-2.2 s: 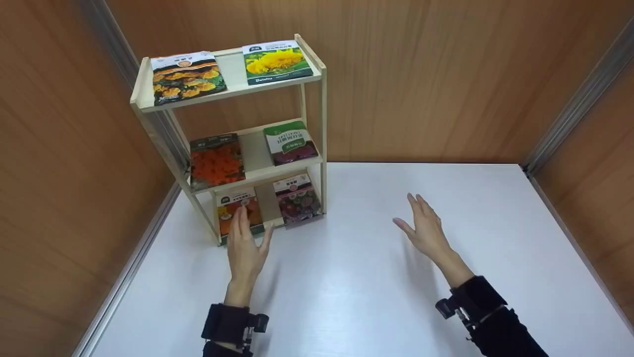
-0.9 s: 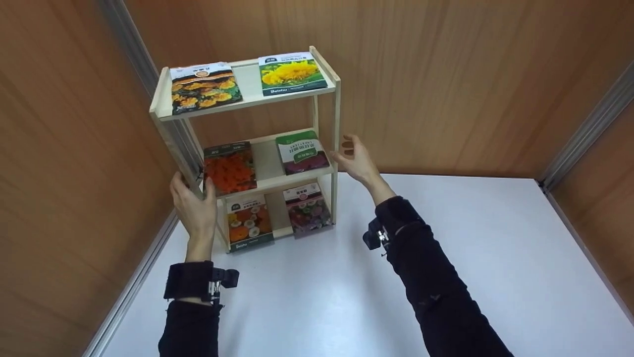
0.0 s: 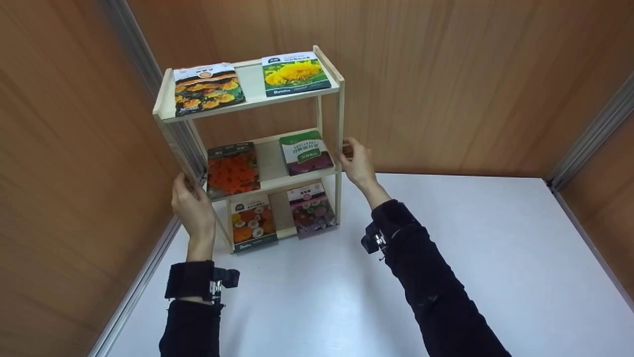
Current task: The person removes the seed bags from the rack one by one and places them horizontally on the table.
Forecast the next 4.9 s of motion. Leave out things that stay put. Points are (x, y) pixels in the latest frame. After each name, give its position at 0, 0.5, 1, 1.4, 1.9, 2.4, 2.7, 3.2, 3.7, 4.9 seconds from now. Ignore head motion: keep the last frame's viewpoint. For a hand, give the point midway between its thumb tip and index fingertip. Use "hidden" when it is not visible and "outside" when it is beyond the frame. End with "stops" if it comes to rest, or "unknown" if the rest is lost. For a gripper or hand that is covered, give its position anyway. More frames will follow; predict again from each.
three-tier wooden rack: (263, 161) (265, 159) (265, 157) (267, 155) (264, 154) (260, 154) (257, 154) (253, 155) stops
left hand: (188, 178) (189, 177) (189, 178) (188, 178) (187, 179) (187, 179) (188, 179) (187, 179) (193, 194) (186, 130)
right hand: (333, 147) (333, 147) (333, 147) (333, 147) (334, 148) (335, 149) (336, 148) (336, 148) (339, 158) (260, 108)

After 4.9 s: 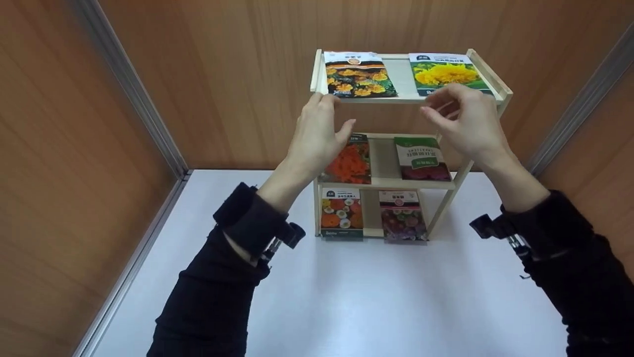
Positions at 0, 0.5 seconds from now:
left hand: (343, 114) (342, 88)
right hand: (420, 106) (396, 71)

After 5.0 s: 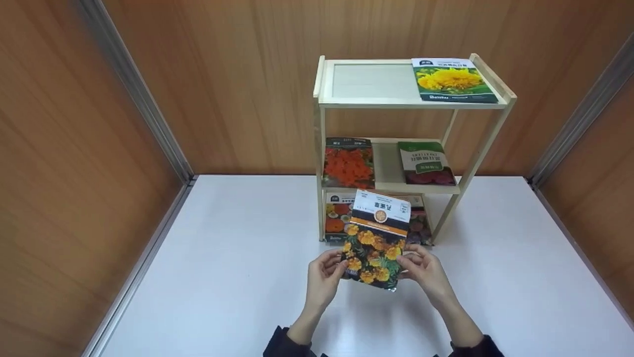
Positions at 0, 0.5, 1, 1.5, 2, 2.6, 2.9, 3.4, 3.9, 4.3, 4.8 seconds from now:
orange marigold seed bag: (375, 240) (382, 261) (384, 260) (378, 243) (376, 244) (376, 260) (377, 254) (374, 238) (372, 239) (373, 241) (378, 249)
left hand: (342, 257) (344, 270) (341, 261) (356, 260) (350, 258) (345, 263) (340, 255) (356, 260) (365, 268) (359, 267) (353, 266)
right hand: (393, 253) (411, 237) (413, 243) (415, 244) (409, 249) (412, 255) (413, 254) (407, 255) (402, 258) (398, 266) (403, 267)

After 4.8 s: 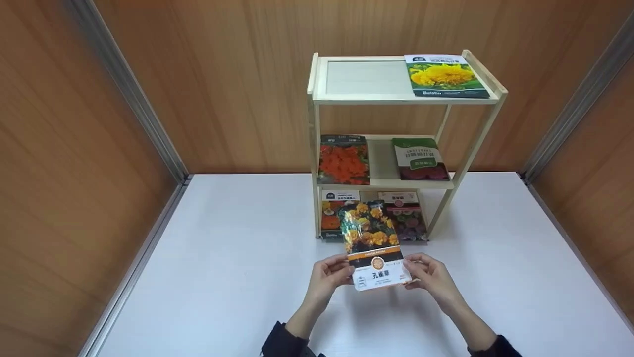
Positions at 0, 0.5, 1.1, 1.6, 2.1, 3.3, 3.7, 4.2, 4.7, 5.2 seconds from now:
orange marigold seed bag: (373, 245) (369, 252) (340, 267) (310, 271) (287, 272) (269, 276) stops
left hand: (349, 262) (338, 265) (311, 279) (280, 283) (254, 283) (234, 288) (244, 281) (276, 264) (316, 232) (360, 185)
right hand: (399, 262) (390, 271) (359, 283) (327, 286) (300, 285) (284, 289) (288, 287) (322, 280) (370, 260) (413, 205)

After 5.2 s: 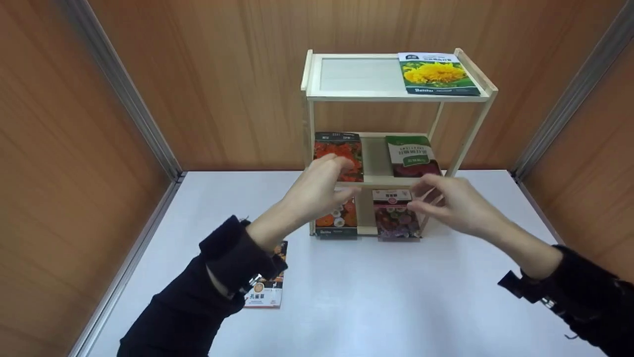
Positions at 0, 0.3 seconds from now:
left hand: (353, 181) (371, 134)
right hand: (405, 201) (437, 133)

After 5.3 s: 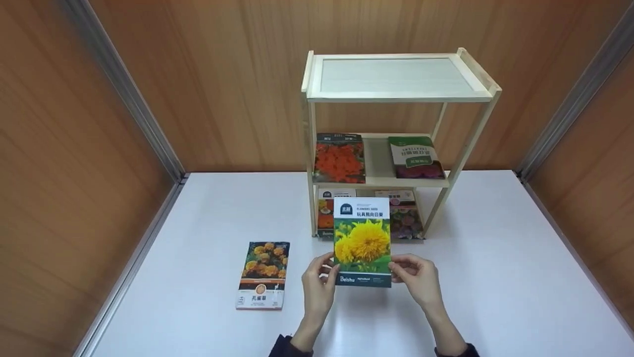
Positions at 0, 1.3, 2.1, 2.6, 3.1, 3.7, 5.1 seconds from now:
yellow sunflower seed bag: (363, 242) (326, 273) (319, 274) stops
left hand: (332, 260) (300, 289) (292, 291) (300, 280) (311, 242) (326, 186) (337, 174)
right hand: (386, 263) (344, 287) (339, 288) (341, 288) (359, 267) (373, 199) (360, 161)

